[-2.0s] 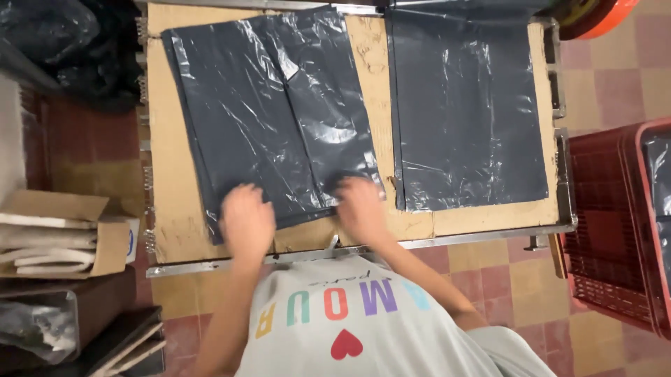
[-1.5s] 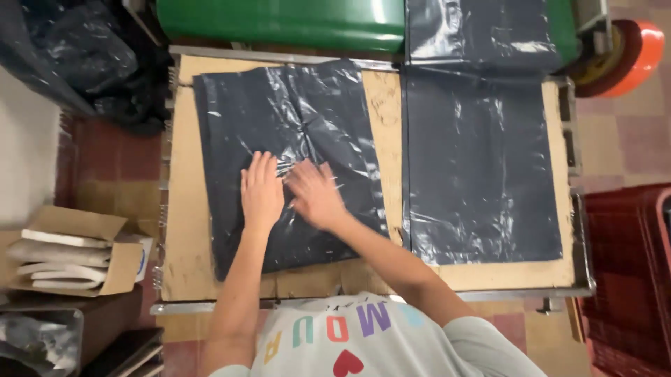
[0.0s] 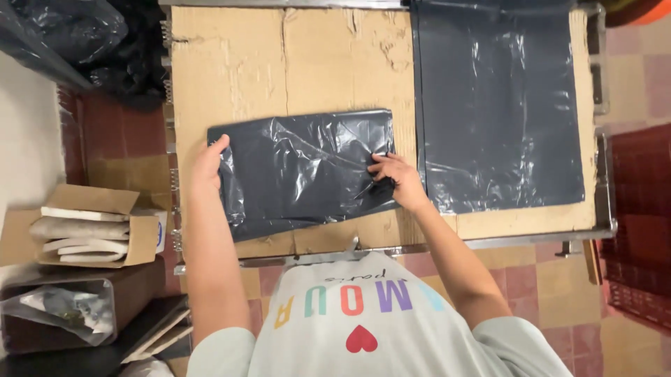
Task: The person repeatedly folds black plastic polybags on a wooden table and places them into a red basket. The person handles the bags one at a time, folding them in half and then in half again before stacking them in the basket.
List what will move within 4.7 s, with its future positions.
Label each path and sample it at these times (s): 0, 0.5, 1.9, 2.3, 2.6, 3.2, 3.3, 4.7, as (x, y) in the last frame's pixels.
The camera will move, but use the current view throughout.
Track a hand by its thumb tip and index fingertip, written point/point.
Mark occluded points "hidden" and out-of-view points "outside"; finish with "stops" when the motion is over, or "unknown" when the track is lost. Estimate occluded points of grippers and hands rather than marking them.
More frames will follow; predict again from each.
black plastic polybag: (497, 105) (497, 105) (479, 105) (486, 89) (515, 101) (465, 133) (450, 99) (452, 142)
left hand: (222, 133)/(220, 134) (269, 241)/(256, 212) (451, 224)/(464, 185) (462, 216)/(463, 177) (456, 206)/(455, 200) (391, 82)/(396, 62) (358, 38)/(368, 22) (404, 91)/(430, 94)
right hand: (370, 182)/(377, 181) (365, 195)/(361, 185) (548, 166)/(573, 165) (594, 134)/(601, 125) (667, 163)/(662, 154) outside (623, 53)/(632, 48) (585, 133)/(585, 127)

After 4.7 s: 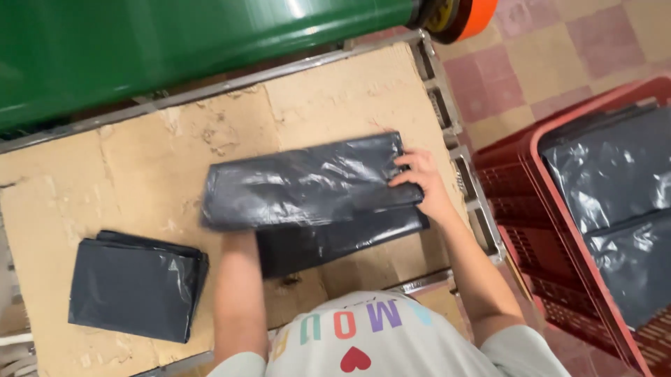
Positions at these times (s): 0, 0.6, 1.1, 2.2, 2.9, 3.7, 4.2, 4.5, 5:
black plastic polybag: (137, 286) (137, 286) (137, 286) (137, 286) (145, 277) (190, 356) (504, 324) (611, 249) hidden
black plastic polybag: (315, 199) (322, 206) (334, 223) (364, 232) (161, 260) (207, 323) (483, 300) (591, 229) (627, 172)
left hand: (231, 173)/(268, 164) (285, 255)/(266, 236) (334, 281)/(327, 278) (320, 250)/(310, 242) (88, 278)/(68, 282) (163, 345)/(152, 338) (481, 302)/(467, 268) (592, 200)/(590, 191) outside
right hand: (390, 186)/(389, 180) (404, 241)/(393, 214) (345, 292)/(330, 275) (375, 238)/(416, 213) (192, 274)/(195, 257) (233, 346)/(230, 318) (543, 351)/(546, 342) (642, 286)/(660, 275) (622, 230)/outside

